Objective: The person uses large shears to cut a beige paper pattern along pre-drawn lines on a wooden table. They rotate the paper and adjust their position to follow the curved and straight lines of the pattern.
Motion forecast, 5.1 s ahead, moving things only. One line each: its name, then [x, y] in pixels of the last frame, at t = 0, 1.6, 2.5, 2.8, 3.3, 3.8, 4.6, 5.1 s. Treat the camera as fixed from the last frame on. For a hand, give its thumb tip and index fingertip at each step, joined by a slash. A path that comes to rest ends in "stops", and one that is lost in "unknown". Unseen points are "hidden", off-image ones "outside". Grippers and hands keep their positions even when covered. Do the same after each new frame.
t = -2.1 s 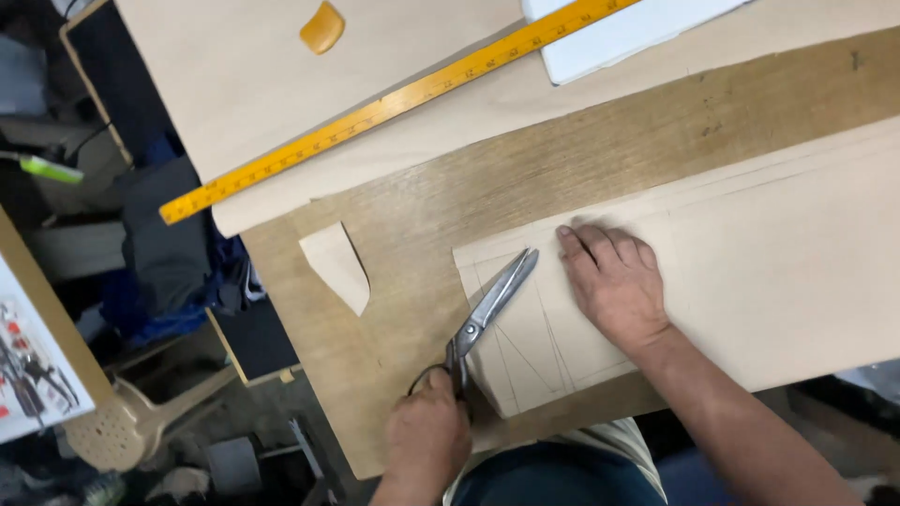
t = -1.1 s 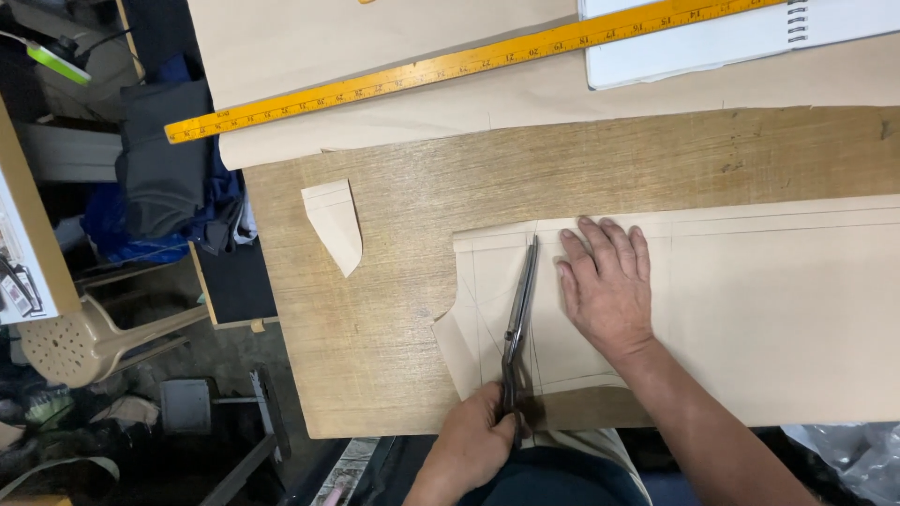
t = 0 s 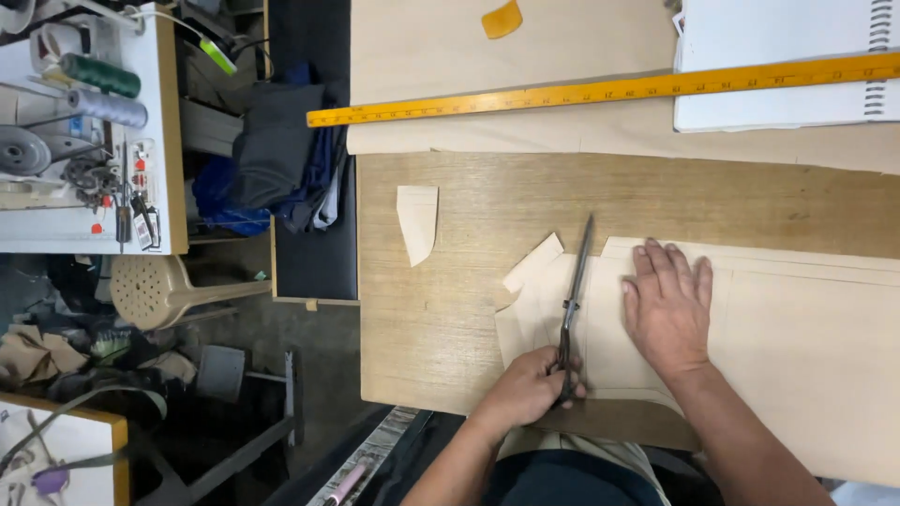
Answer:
large metal shears with black handles: [571, 308] [412, 265] [454, 299] [454, 298] [455, 301] [453, 303] [478, 298] [487, 295]
large beige paper pattern: [745, 344] [761, 348] [698, 340] [688, 342] [694, 340] [699, 337] [710, 338] [725, 339]
left hand: [570, 373]/[580, 371] [366, 304]/[380, 284] [402, 325]/[394, 324] [404, 323]/[405, 324] [409, 329]/[420, 325] [404, 328]/[412, 333] [435, 328]/[441, 329] [443, 323]/[447, 329]
right hand: [628, 280]/[639, 250] [539, 321]/[569, 283] [533, 315]/[588, 276] [531, 314]/[589, 277] [534, 314]/[589, 277] [534, 314]/[593, 276] [538, 311]/[615, 282] [539, 311]/[619, 284]

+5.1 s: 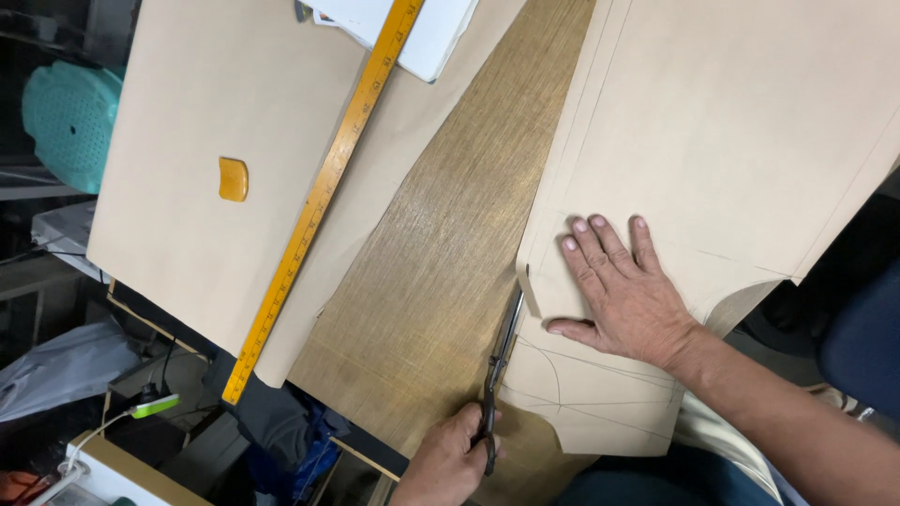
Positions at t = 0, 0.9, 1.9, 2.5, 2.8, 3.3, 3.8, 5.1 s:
large metal shears with black handles: [496, 361] [509, 334] [519, 302] [523, 288] [517, 287] [491, 298] [499, 296] [503, 287]
large beige paper pattern: [703, 169] [728, 137] [749, 98] [758, 94] [747, 95] [727, 127] [745, 105] [734, 106]
long thin beige paper strip: [529, 291] [529, 291] [529, 291] [529, 291] [529, 291] [529, 291] [529, 291] [569, 227]
left hand: [492, 435]/[503, 430] [502, 402]/[518, 385] [508, 385]/[524, 366] [513, 372]/[529, 354] [511, 366]/[514, 360] [472, 377]/[458, 374] [478, 375]/[460, 379] [488, 364]/[480, 362]
right hand: [542, 332]/[565, 238] [547, 323]/[571, 232] [569, 267]/[598, 172] [570, 272]/[608, 177] [547, 368]/[562, 268] [549, 346]/[546, 293] [574, 214]/[541, 180] [600, 218]/[593, 205]

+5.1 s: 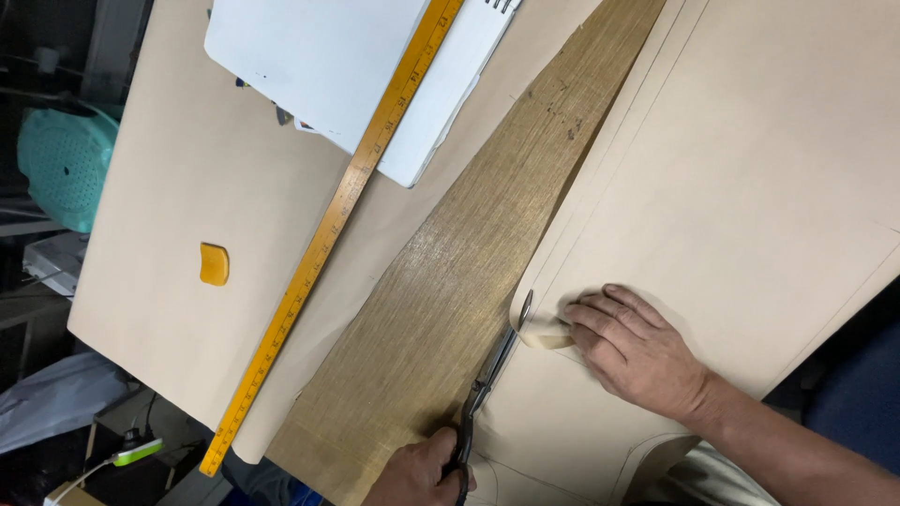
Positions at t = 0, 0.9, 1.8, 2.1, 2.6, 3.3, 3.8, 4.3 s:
large metal shears with black handles: [481, 385] [495, 364] [505, 340] [508, 338] [515, 320] [527, 300] [533, 288] [546, 268]
large beige paper pattern: [703, 246] [720, 230] [733, 214] [734, 213] [744, 196] [769, 175] [772, 174] [775, 169]
long thin beige paper strip: [546, 337] [545, 340] [564, 349] [559, 350] [578, 343] [626, 303] [647, 287] [646, 303]
left hand: [463, 472]/[456, 467] [480, 450]/[480, 436] [495, 430]/[474, 419] [484, 423]/[502, 402] [497, 407]/[498, 391] [520, 391]/[505, 376] [521, 375]/[523, 361] [528, 346]/[542, 339]
right hand: [574, 338]/[567, 325] [580, 328]/[567, 312] [579, 322]/[572, 281] [597, 319]/[575, 279] [585, 310]/[581, 265] [594, 303]/[585, 251] [599, 289]/[591, 247] [596, 292]/[585, 252]

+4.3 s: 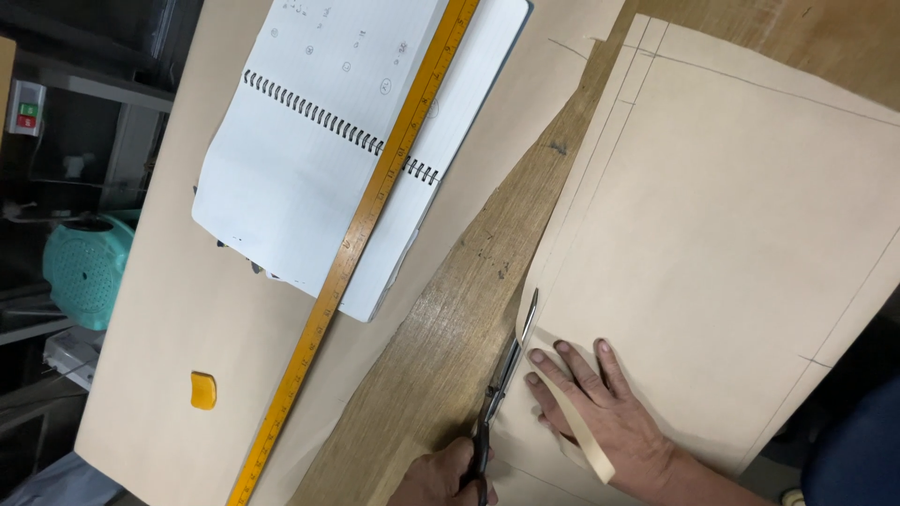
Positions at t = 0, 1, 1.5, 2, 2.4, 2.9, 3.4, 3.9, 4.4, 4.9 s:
large metal shears with black handles: [495, 392] [510, 359] [521, 335] [523, 333] [532, 315] [530, 308] [534, 306] [543, 284] [551, 268] [560, 252]
large beige paper pattern: [682, 302] [680, 302] [684, 298] [687, 295] [692, 296] [698, 293] [698, 292] [713, 287] stops
long thin beige paper strip: [582, 430] [583, 433] [615, 411] [605, 347] [687, 293] [690, 291] [679, 279] [710, 270] [712, 277] [703, 276]
left hand: [477, 478]/[495, 463] [493, 447]/[507, 428] [507, 426]/[504, 425] [507, 424]/[522, 408] [515, 407]/[529, 393] [517, 398]/[505, 396] [512, 393]/[530, 383] [519, 373]/[536, 373] [533, 361]/[548, 358] [543, 347]/[556, 345]
right hand: [541, 414]/[526, 379] [543, 413]/[529, 377] [549, 420]/[530, 378] [576, 374]/[565, 318] [576, 364]/[566, 317] stops

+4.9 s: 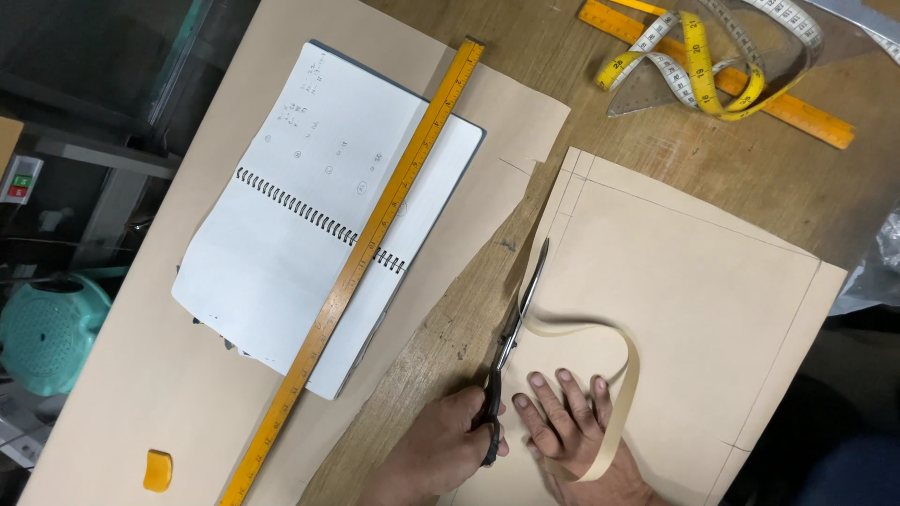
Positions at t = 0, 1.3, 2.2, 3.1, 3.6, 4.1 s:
large metal shears with black handles: [508, 340] [533, 291] [546, 261] [496, 321] outside outside
large beige paper pattern: [651, 365] [638, 361] [638, 364] [587, 374] stops
long thin beige paper strip: [631, 363] [663, 351] [689, 356] [715, 359] [658, 421] outside
left hand: [491, 430]/[504, 427] [521, 378]/[519, 384] [530, 345]/[543, 346] [488, 406]/[475, 401] outside outside
right hand: [525, 442]/[520, 400] [532, 443]/[525, 401] [531, 444]/[523, 399] [537, 442]/[524, 403] [534, 406]/[527, 374] outside

